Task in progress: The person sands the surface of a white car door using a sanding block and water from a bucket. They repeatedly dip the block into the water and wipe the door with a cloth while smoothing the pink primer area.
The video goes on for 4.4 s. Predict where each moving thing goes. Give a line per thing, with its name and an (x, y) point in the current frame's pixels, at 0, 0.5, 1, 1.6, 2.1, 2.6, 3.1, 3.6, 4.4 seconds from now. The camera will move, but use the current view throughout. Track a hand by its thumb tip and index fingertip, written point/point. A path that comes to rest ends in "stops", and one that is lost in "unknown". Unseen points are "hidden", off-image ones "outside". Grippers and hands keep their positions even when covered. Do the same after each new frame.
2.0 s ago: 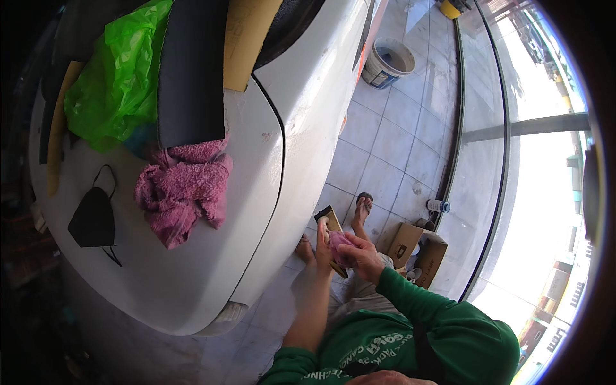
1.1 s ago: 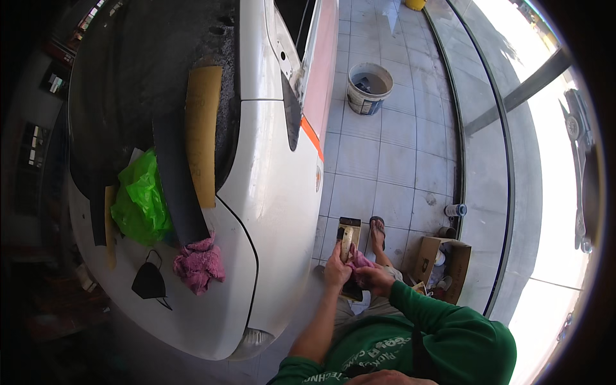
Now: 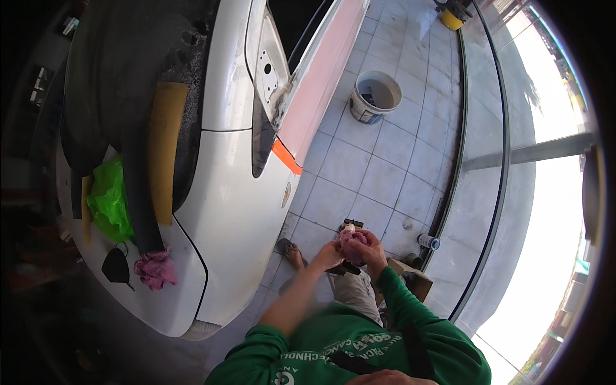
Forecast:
sanding block with cream handle: (347, 243) (319, 255) (311, 249) (329, 211) (345, 176) (334, 201) (341, 205) (347, 208) (366, 119)
small pink cloth: (353, 245) (324, 250) (312, 250) (327, 219) (351, 182) (342, 200) (348, 205) (354, 208) (368, 115)
left hand: (347, 250)/(350, 246) (318, 260)/(326, 257) (313, 255)/(317, 249) (328, 223)/(327, 219) (356, 183)/(354, 182) (348, 200)/(343, 201) (353, 206)/(348, 206) (358, 208)/(352, 209) (374, 111)/(368, 117)
right hand: (353, 240)/(353, 233) (326, 243)/(329, 239) (318, 239)/(317, 238) (370, 51)/(372, 42) (363, 22)/(365, 13) (356, 20)/(353, 10) (363, 11)/outside (360, 11)/outside (363, 19)/(349, 1)

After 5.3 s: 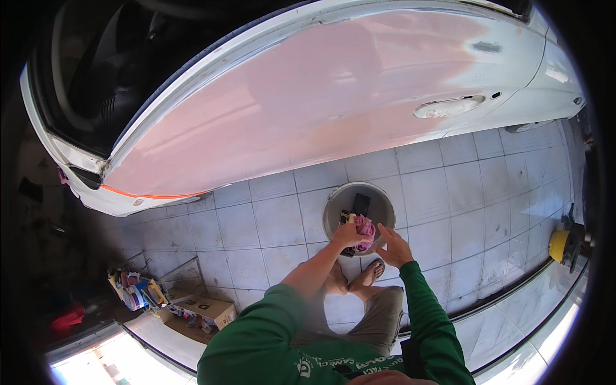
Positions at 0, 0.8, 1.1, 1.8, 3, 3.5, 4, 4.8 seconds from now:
sanding block with cream handle: (348, 232) (346, 219) (343, 213) (309, 203) (264, 42) (266, 18) (331, 16) (249, 64)
small pink cloth: (363, 232) (370, 224) (365, 228) (371, 208) (369, 209) (371, 209) (373, 200) (374, 200)
left hand: (371, 240)/(359, 229) (363, 227)/(350, 213) (357, 208)/(348, 207) (306, 204)/(295, 192) (279, 54)/(235, 47) (279, 19)/(223, 2) (340, 42)/(295, 13) (254, 71)/(217, 53)
right hand: (374, 248)/(379, 221) (371, 231)/(376, 224) (368, 234)/(370, 225) (379, 210)/(377, 205) (378, 211)/(376, 207) (379, 212)/(377, 207) (383, 201)/(379, 197) (382, 202)/(378, 198)

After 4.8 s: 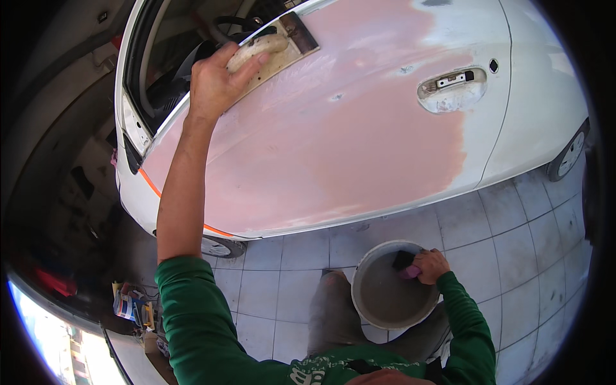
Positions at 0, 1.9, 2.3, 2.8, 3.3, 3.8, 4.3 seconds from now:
sanding block with cream handle: (265, 56) (301, 30) (296, 23) (284, 19) (285, 29) (288, 38) (286, 73)
left hand: (265, 55)/(246, 49) (303, 36)/(281, 31) (295, 34)/(268, 28) (289, 21)/(261, 20) (288, 38)/(260, 34) (301, 45)/(274, 31) (298, 81)/(272, 65)

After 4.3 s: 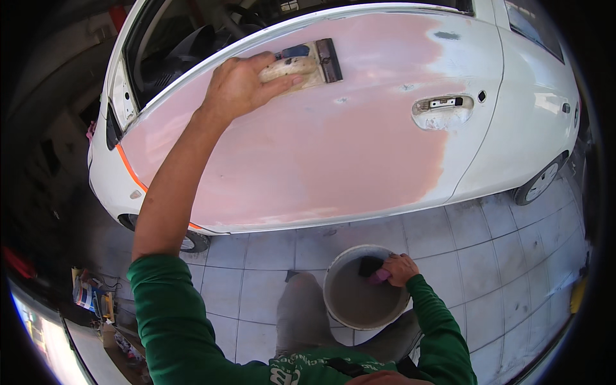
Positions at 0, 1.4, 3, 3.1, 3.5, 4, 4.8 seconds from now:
sanding block with cream handle: (292, 69) (308, 53) hidden hidden (354, 22) (354, 24) (306, 35)
left hand: (303, 79)/(278, 60) (317, 60)/(289, 41) unknown
right hand: (391, 277)/(386, 271) (389, 276)/(385, 270) (377, 272)/(377, 269) (378, 275)/(378, 271) (385, 277)/(383, 275) (388, 275)/(384, 271) (388, 273)/(383, 267)

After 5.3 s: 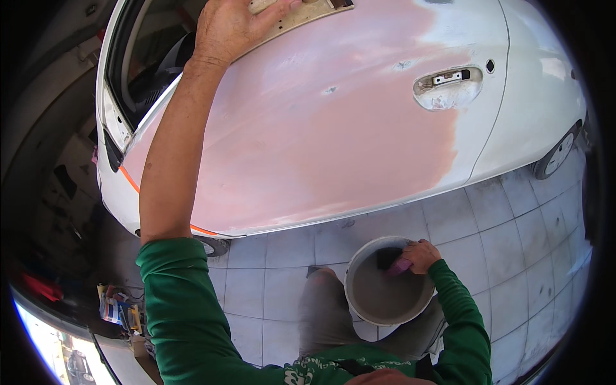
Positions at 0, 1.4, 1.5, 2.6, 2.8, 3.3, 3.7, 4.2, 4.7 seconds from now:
sanding block with cream handle: (289, 12) (276, 23) (287, 31) (269, 88) (300, 11) outside (390, 6) (296, 35) (289, 39)
left hand: (285, 14)/(254, 6) (273, 41)/(245, 30) (281, 46)/(255, 34) (277, 87)/(252, 75) (305, 16)/(271, 8) outside (405, 8)/outside (300, 42)/(266, 34) (285, 46)/(261, 33)

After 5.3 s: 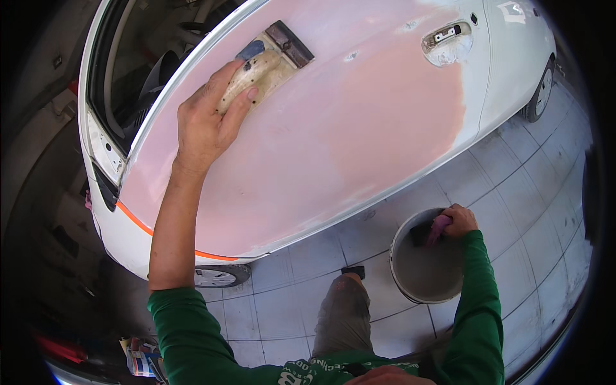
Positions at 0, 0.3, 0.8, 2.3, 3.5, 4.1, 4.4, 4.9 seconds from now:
sanding block with cream handle: (258, 72) (302, 10) (303, 32) (235, 129) (292, 14) (259, 71) (278, 5) outside
small pink cloth: (439, 226) (440, 225) (463, 241) (463, 236) stops
left hand: (255, 86)/(239, 60) (303, 6)/outside (302, 36)/(285, 17) (243, 134)/(223, 115) (286, 26)/(266, 8) (254, 79)/(238, 58) (280, 11)/outside outside
right hand: (442, 223)/(443, 217) (443, 220)/(445, 215) (465, 244)/(468, 238) (467, 240)/(469, 232) (465, 239)/(466, 234) stops

